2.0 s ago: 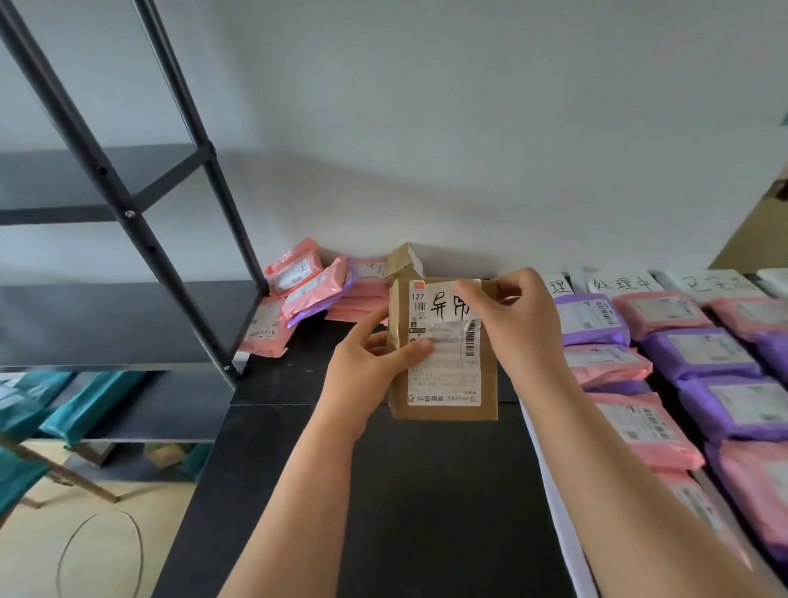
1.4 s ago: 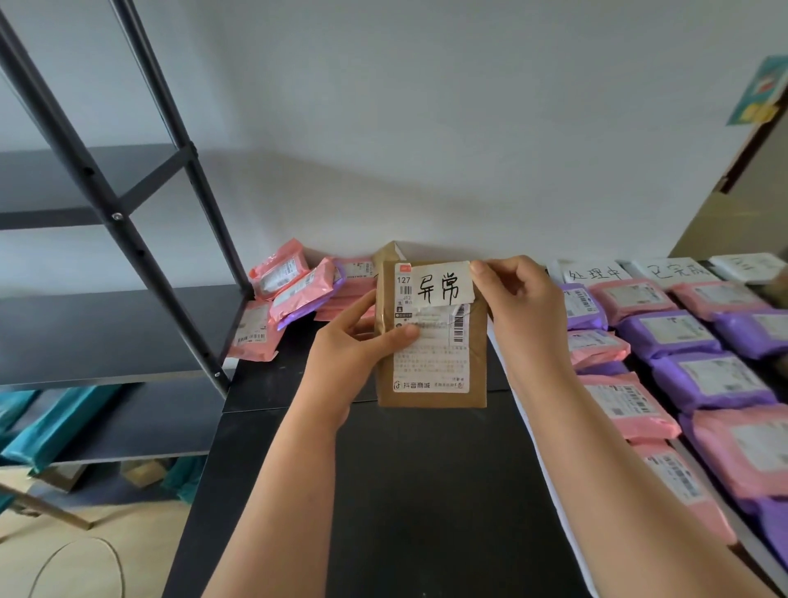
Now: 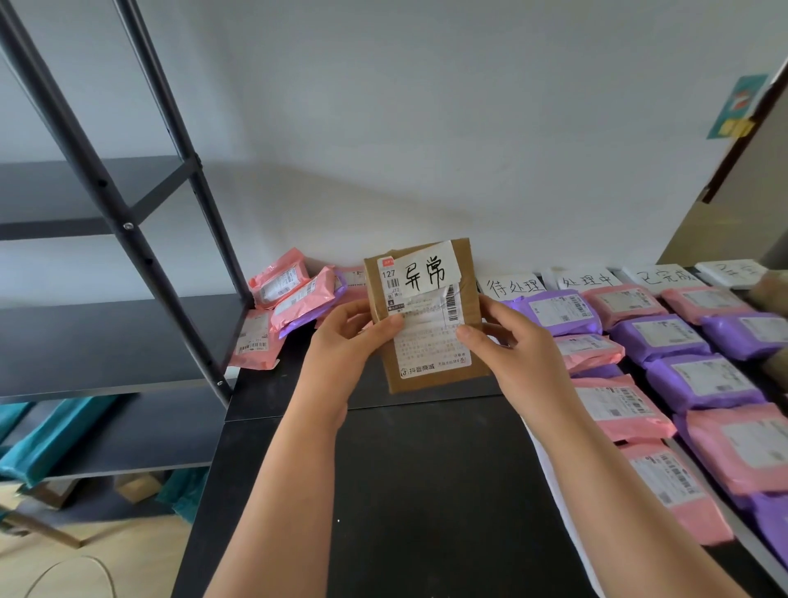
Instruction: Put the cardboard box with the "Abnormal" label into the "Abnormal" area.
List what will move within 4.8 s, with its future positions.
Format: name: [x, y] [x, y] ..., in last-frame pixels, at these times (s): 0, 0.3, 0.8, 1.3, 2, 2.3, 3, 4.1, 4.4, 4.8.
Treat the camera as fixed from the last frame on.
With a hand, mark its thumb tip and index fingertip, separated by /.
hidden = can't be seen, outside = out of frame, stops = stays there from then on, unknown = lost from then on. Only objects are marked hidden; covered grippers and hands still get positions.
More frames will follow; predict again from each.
cardboard box with handwritten Abnormal label: [427, 316] [436, 301] [446, 321] [446, 295] [457, 321] [605, 398] outside outside outside outside
left hand: [410, 315]/[387, 306] [413, 310]/[390, 292] [416, 319]/[407, 314] [398, 316]/[390, 297] [391, 346]/[384, 304] [531, 401]/[516, 366] outside outside outside outside
right hand: [459, 326]/[462, 298] [472, 311]/[476, 289] [484, 312]/[483, 314] [491, 312]/[508, 279] [510, 352]/[534, 297] [640, 425]/[663, 383] outside outside outside outside

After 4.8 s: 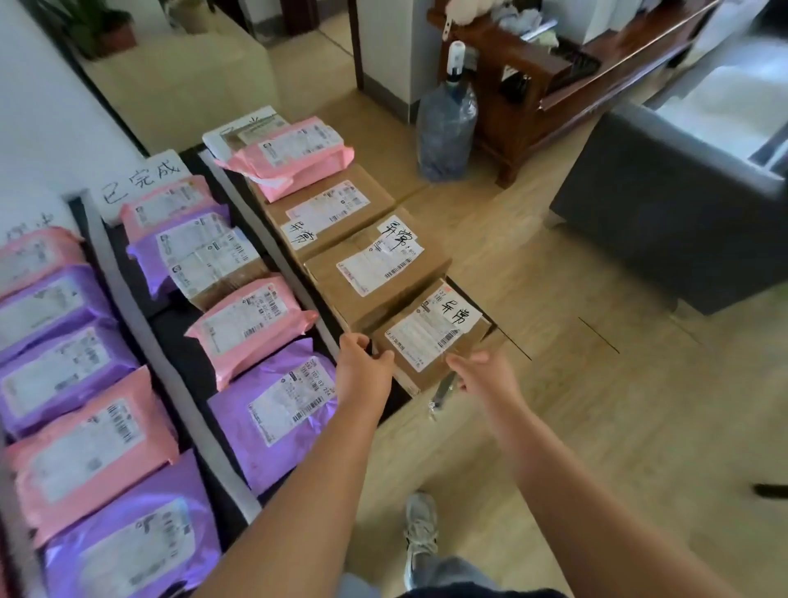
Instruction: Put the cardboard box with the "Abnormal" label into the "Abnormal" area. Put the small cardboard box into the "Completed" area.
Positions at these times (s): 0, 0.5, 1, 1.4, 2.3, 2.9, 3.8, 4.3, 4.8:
cardboard box with handwritten Abnormal label: [431, 334] [429, 329] [420, 343] [420, 365] hidden hidden hidden hidden hidden
left hand: [388, 350]/[367, 341] [406, 357]/[391, 353] [369, 356]/[346, 337] [191, 446]/[170, 418] outside outside outside outside outside
right hand: [445, 358]/[459, 360] [463, 331]/[479, 310] [432, 320]/[445, 288] [278, 383]/[281, 352] outside outside outside outside outside

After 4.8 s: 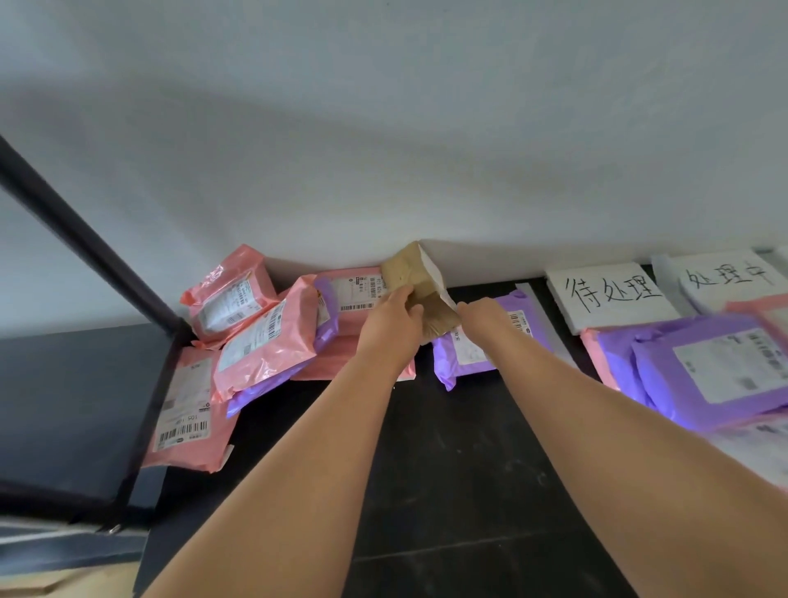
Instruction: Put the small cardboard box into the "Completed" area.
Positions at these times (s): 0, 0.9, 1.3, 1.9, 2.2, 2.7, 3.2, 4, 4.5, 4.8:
small cardboard box with shipping label: [421, 289] [458, 350] [445, 495] [595, 551] [641, 518] outside outside outside outside outside
left hand: [415, 305]/[412, 287] [422, 552]/[368, 499] unknown
right hand: [454, 323]/[469, 313] [556, 554]/[587, 541] unknown

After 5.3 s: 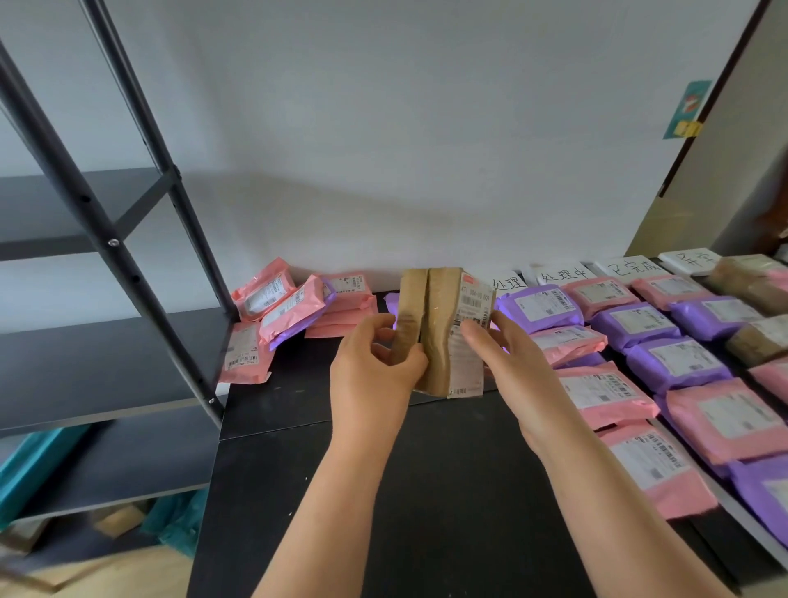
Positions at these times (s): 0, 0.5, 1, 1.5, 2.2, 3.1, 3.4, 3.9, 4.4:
small cardboard box with shipping label: [443, 332] [455, 334] [452, 329] [434, 319] [409, 333] [552, 382] [721, 445] outside outside
left hand: [421, 343]/[401, 316] [422, 352]/[414, 324] [418, 349]/[413, 318] [397, 321]/[402, 321] [382, 346]/[400, 337] [532, 381]/[521, 362] [719, 432]/[706, 413] outside outside
right hand: [463, 320]/[463, 304] [451, 320]/[471, 296] [445, 319]/[475, 287] [461, 319]/[464, 288] [450, 353]/[446, 318] [591, 392]/[605, 376] outside outside outside

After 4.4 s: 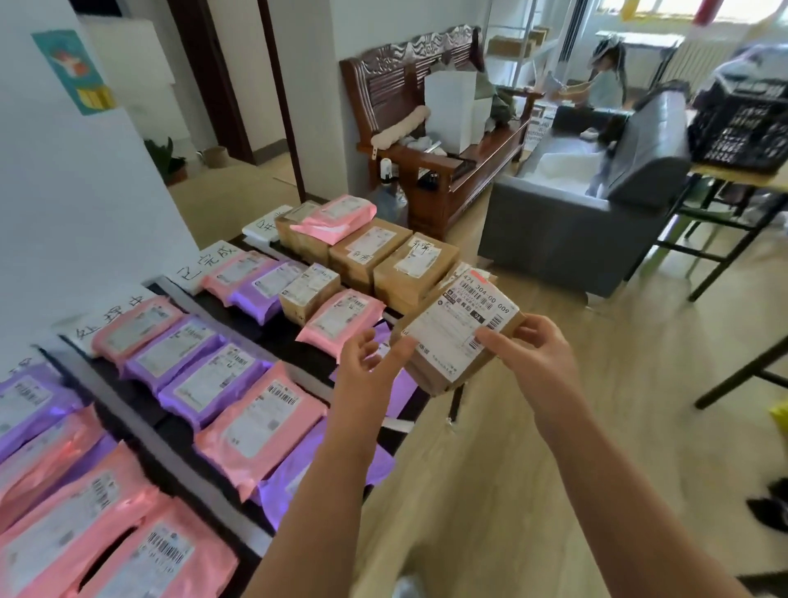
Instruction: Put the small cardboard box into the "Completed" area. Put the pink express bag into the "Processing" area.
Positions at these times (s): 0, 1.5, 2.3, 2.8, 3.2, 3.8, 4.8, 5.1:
small cardboard box with shipping label: [456, 330] [383, 223] [385, 222] [385, 222] hidden hidden hidden hidden
left hand: [408, 331]/[380, 325] [380, 217]/[377, 226] [360, 240]/[345, 235] [199, 441]/[197, 424] outside unknown
right hand: [478, 329]/[498, 316] [405, 215]/[401, 208] [388, 223]/[380, 210] [256, 389]/[238, 374] outside outside outside outside

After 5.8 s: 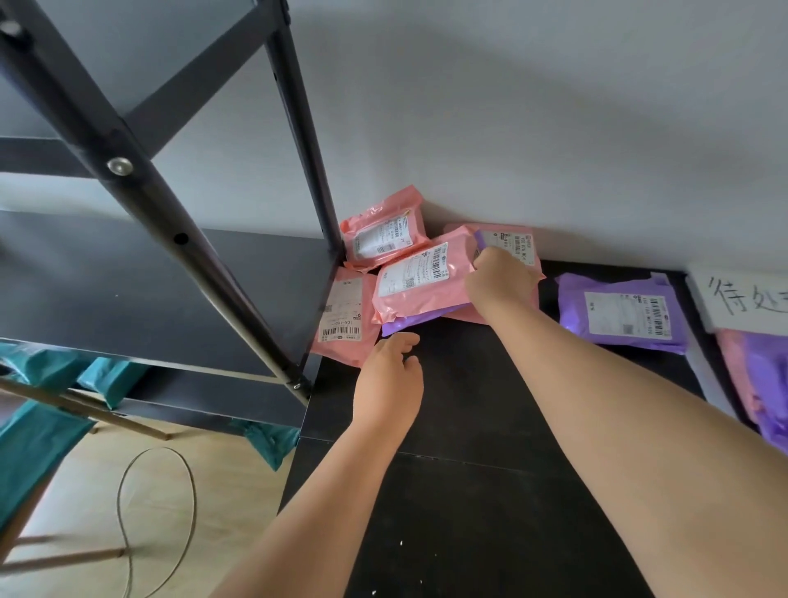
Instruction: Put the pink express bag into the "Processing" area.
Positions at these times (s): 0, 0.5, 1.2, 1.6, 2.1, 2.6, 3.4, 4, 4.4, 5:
pink express bag: [425, 275] [471, 289] [577, 405] [692, 458] [735, 467] outside outside outside outside outside
left hand: [405, 352]/[412, 330] [417, 375]/[429, 343] [505, 462]/[503, 406] [770, 583]/[727, 556] outside outside unknown
right hand: [486, 269]/[483, 260] [548, 308]/[542, 307] outside outside unknown

